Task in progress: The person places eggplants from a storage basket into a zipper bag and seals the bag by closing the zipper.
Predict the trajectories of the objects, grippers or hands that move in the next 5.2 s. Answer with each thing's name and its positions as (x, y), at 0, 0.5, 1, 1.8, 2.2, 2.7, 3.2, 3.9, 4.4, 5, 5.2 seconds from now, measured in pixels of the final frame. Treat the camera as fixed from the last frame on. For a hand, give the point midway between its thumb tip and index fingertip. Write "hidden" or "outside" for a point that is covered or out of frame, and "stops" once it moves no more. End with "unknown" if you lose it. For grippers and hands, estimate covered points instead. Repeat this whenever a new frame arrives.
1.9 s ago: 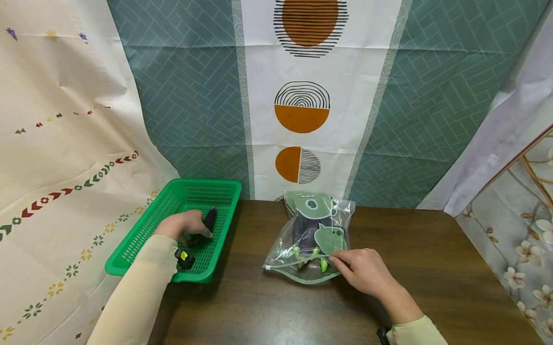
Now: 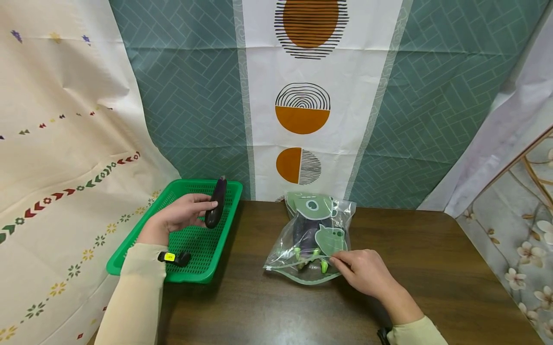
dark purple eggplant: (217, 203) (221, 198) (228, 198) (248, 205) (260, 212) (272, 226) (281, 241) (290, 256) (294, 264) (295, 273) (295, 276)
left hand: (213, 201) (217, 197) (225, 198) (246, 208) (258, 217) (269, 231) (279, 246) (288, 264) (289, 273) (287, 281) (286, 284)

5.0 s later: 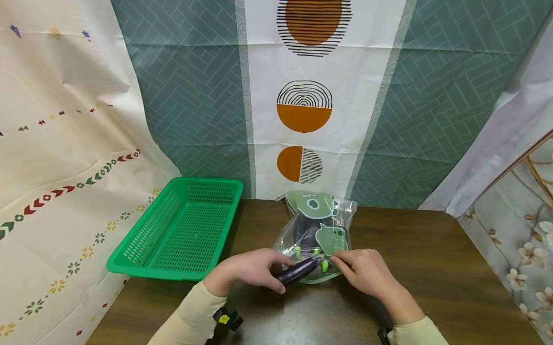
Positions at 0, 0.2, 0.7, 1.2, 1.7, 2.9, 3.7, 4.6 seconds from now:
dark purple eggplant: (296, 272) (296, 275) (297, 277) (297, 277) (300, 271) (303, 267) (308, 266) (311, 264)
left hand: (288, 281) (287, 283) (288, 285) (289, 285) (292, 283) (290, 286) (295, 285) (297, 288)

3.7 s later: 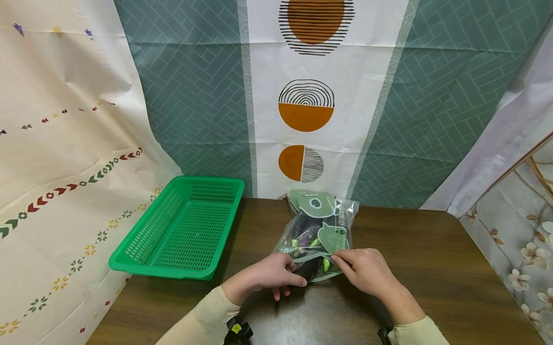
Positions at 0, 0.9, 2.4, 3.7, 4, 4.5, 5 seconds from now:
dark purple eggplant: (309, 265) (313, 264) (319, 260) (325, 257) (326, 255) stops
left hand: (296, 284) (298, 287) (307, 285) (321, 277) (318, 278) (307, 282) (294, 255)
right hand: (331, 261) (331, 261) (331, 261) (331, 261) (331, 260) (335, 259) (339, 250)

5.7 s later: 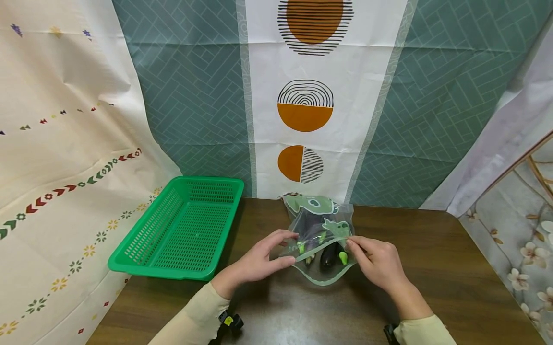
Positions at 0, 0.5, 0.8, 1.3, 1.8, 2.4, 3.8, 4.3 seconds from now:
right hand: (346, 243) (348, 242) (349, 242) (350, 242) (352, 241) (344, 238) (292, 247) (288, 248)

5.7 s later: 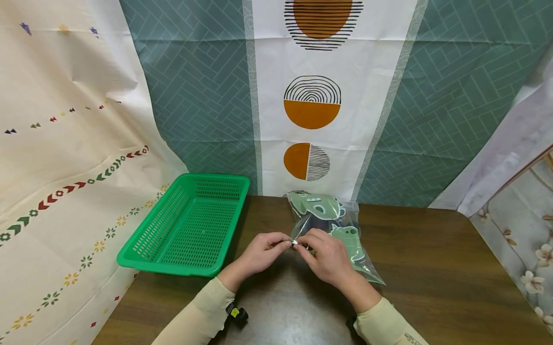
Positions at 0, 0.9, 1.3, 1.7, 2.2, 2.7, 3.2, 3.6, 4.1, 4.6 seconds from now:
right hand: (293, 246) (294, 248) (295, 249) (297, 250) (298, 251) (300, 252) (304, 254) (307, 256) (312, 258) (320, 261)

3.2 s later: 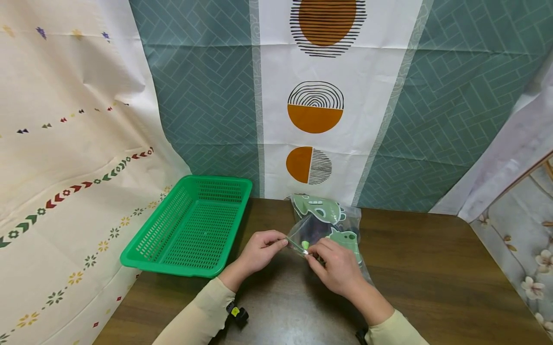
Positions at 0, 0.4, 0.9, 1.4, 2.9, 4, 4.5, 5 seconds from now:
right hand: (305, 257) (308, 258) (314, 260) (321, 263) (340, 260) (354, 260) (357, 260) (362, 261)

